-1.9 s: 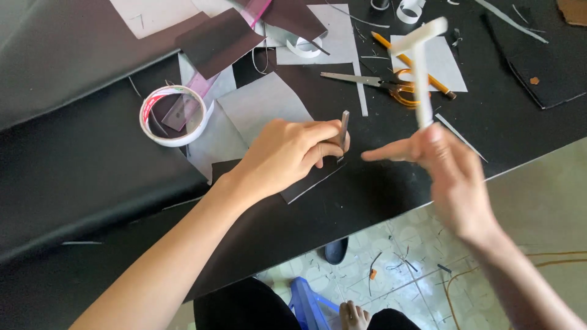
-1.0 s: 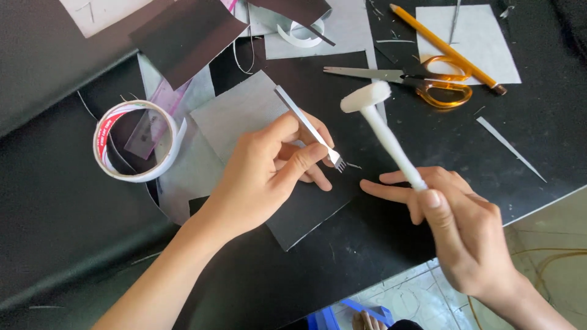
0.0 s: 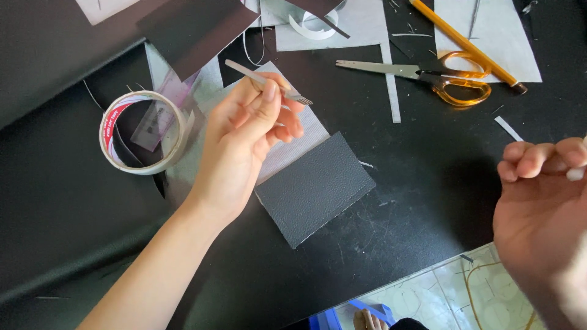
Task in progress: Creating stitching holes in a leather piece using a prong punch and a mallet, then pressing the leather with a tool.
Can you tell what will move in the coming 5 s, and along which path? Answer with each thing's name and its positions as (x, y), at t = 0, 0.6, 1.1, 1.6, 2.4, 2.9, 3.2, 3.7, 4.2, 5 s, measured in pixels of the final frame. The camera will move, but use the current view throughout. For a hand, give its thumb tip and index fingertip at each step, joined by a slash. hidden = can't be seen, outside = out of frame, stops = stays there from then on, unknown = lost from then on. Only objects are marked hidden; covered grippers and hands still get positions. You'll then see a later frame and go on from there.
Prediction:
metal prong punch: (269, 82) (272, 87) (276, 89) (321, 119) (295, 96) (163, 92) (209, 301) (245, 288) (247, 277) (223, 285)
white mallet: (579, 167) (569, 173) (569, 150) (568, 125) (413, 142) (394, 159) (396, 161) (416, 125) (410, 117) (359, 146)
left hand: (275, 92)/(290, 94) (280, 93)/(293, 109) (283, 95)/(294, 111) (337, 145)/(338, 141) (309, 108)/(315, 115) (206, 133)/(202, 143) (225, 323)/(234, 311) (255, 328)/(266, 286) (258, 317)/(270, 280) (242, 296)/(224, 301)
right hand: (581, 156)/(567, 169) (574, 150)/(559, 168) (571, 152)/(557, 171) (574, 152)/(547, 179) (439, 216)/(428, 240) (431, 227)/(376, 203) (439, 217)/(425, 249) (441, 154)/(425, 201) (423, 155)/(408, 204) (394, 203)/(352, 204)

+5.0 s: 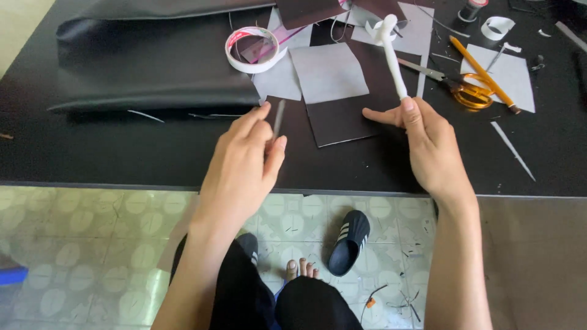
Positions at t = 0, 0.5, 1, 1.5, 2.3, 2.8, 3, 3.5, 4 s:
metal prong punch: (277, 126) (275, 143) stops
white mallet: (393, 62) (394, 62) (395, 58) (430, 48) (405, 61) (436, 50) (382, 67) (361, 89) (359, 96)
small black leather rectangle: (343, 120) (343, 120) (343, 120) (343, 120) (326, 148) (336, 148) (337, 149) (337, 147) (332, 146)
light grey leather panel: (328, 73) (328, 73) (328, 73) (328, 73) (340, 95) stops
right hand: (404, 101)/(374, 122) (408, 96)/(380, 121) (407, 95)/(378, 120) (435, 81)/(411, 115) (423, 84)/(395, 120) (423, 87)/(412, 91) (390, 91)/(395, 95) (364, 103)/(378, 107) (363, 104)/(374, 111)

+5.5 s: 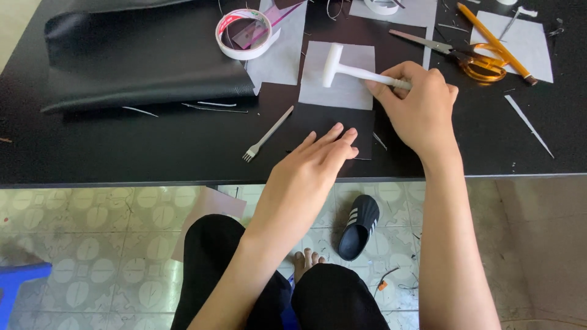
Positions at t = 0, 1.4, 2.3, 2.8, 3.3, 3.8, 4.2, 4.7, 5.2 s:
white mallet: (362, 74) (363, 95) (363, 95) (360, 95) (500, 80) (366, 136) stops
left hand: (329, 168)/(350, 151) (310, 150)/(293, 129) (311, 153)/(300, 133) (310, 153)/(306, 127) (310, 152)/(307, 125) (310, 153)/(306, 125) (300, 149)/(306, 125) (294, 147)/(299, 118) (286, 144)/(290, 114)
right hand: (370, 82)/(381, 87) (358, 98)/(373, 95) (359, 106)/(374, 94) (357, 106)/(372, 96) (446, 70)/(409, 97) (358, 140)/(360, 117) (355, 152)/(359, 115) (359, 156)/(359, 113) (358, 156)/(360, 114)

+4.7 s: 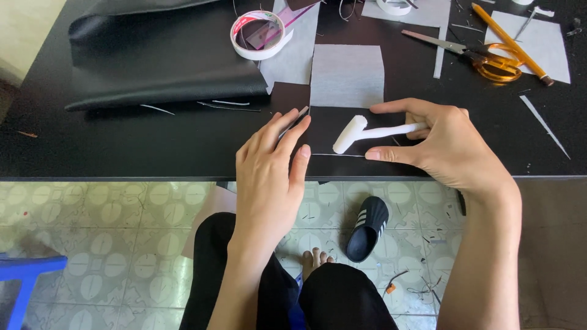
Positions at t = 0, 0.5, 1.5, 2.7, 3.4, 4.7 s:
white mallet: (378, 132) (377, 134) (372, 135) (372, 136) (373, 136) (485, 43)
left hand: (304, 147)/(309, 119) (295, 144)/(300, 115) (311, 155)/(309, 125) (314, 158)/(308, 126) (335, 143)/(345, 131) (339, 141)/(350, 123)
right hand: (368, 157)/(369, 114) (367, 157)/(369, 115) (366, 157)/(369, 117) (368, 159)/(365, 113) (367, 161)/(368, 113) (487, 80)/(448, 98)

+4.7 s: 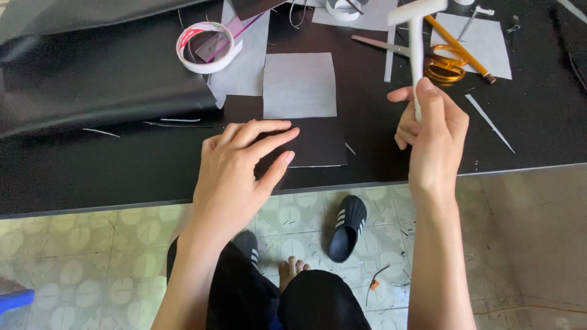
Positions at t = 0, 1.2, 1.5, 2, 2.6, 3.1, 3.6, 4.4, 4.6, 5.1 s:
metal prong punch: (227, 144) (227, 144) (227, 144) (223, 155) (242, 71) (251, 87) (269, 92) (272, 97) (263, 95) (317, 127)
white mallet: (416, 50) (335, 124) (334, 123) (334, 124) (336, 130) (334, 132) (334, 133) (347, 129) (350, 127) (357, 112)
left hand: (289, 155)/(299, 134) (288, 156)/(292, 137) (225, 148)/(223, 126) (213, 159)/(216, 154) (247, 77)/(254, 52) (252, 88)/(258, 74) (272, 95)/(279, 79) (274, 97)/(281, 88) (265, 96)/(269, 86) (323, 133)/(328, 132)
right hand: (421, 86)/(391, 104) (326, 159)/(324, 131) (327, 160)/(326, 130) (326, 161)/(323, 129) (328, 165)/(330, 136) (327, 166)/(331, 137) (328, 166)/(332, 138) (352, 136)/(343, 138) (355, 136)/(342, 140) (356, 126)/(343, 144)

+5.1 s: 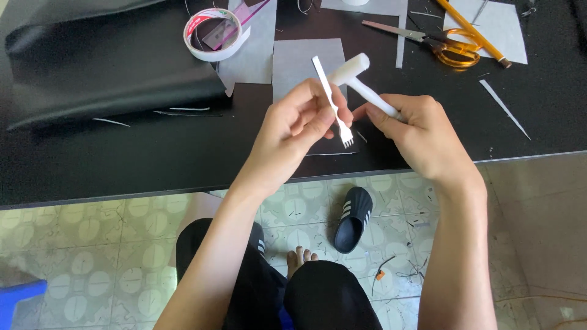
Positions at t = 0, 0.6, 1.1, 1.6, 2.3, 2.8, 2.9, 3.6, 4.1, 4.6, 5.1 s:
metal prong punch: (332, 102) (347, 113) (344, 111) (342, 111) (349, 114) (351, 118) (351, 117) (351, 119) (349, 121) (348, 119) (346, 116)
white mallet: (368, 93) (366, 91) (363, 92) (363, 92) (363, 93) (384, 71) (422, 50) (521, 59) (392, 62) (362, 84) (363, 82)
left hand: (336, 111)/(340, 111) (351, 120)/(354, 121) (348, 118)/(354, 121) (348, 117)/(352, 119) (351, 121)/(355, 125) (352, 124)/(353, 128) (353, 125)/(353, 126) (354, 126)/(355, 128) (353, 123)/(355, 129) (353, 121)/(355, 127) (351, 120)/(354, 124)
right hand: (368, 107)/(354, 126) (370, 111)/(361, 128) (371, 112)/(359, 128) (369, 111)/(356, 128) (368, 113)/(360, 129) (382, 96)/(367, 103) (412, 80)/(391, 80) (517, 67)/(482, 68) (396, 93)/(385, 98) (351, 131)/(375, 124) (349, 130)/(379, 123)

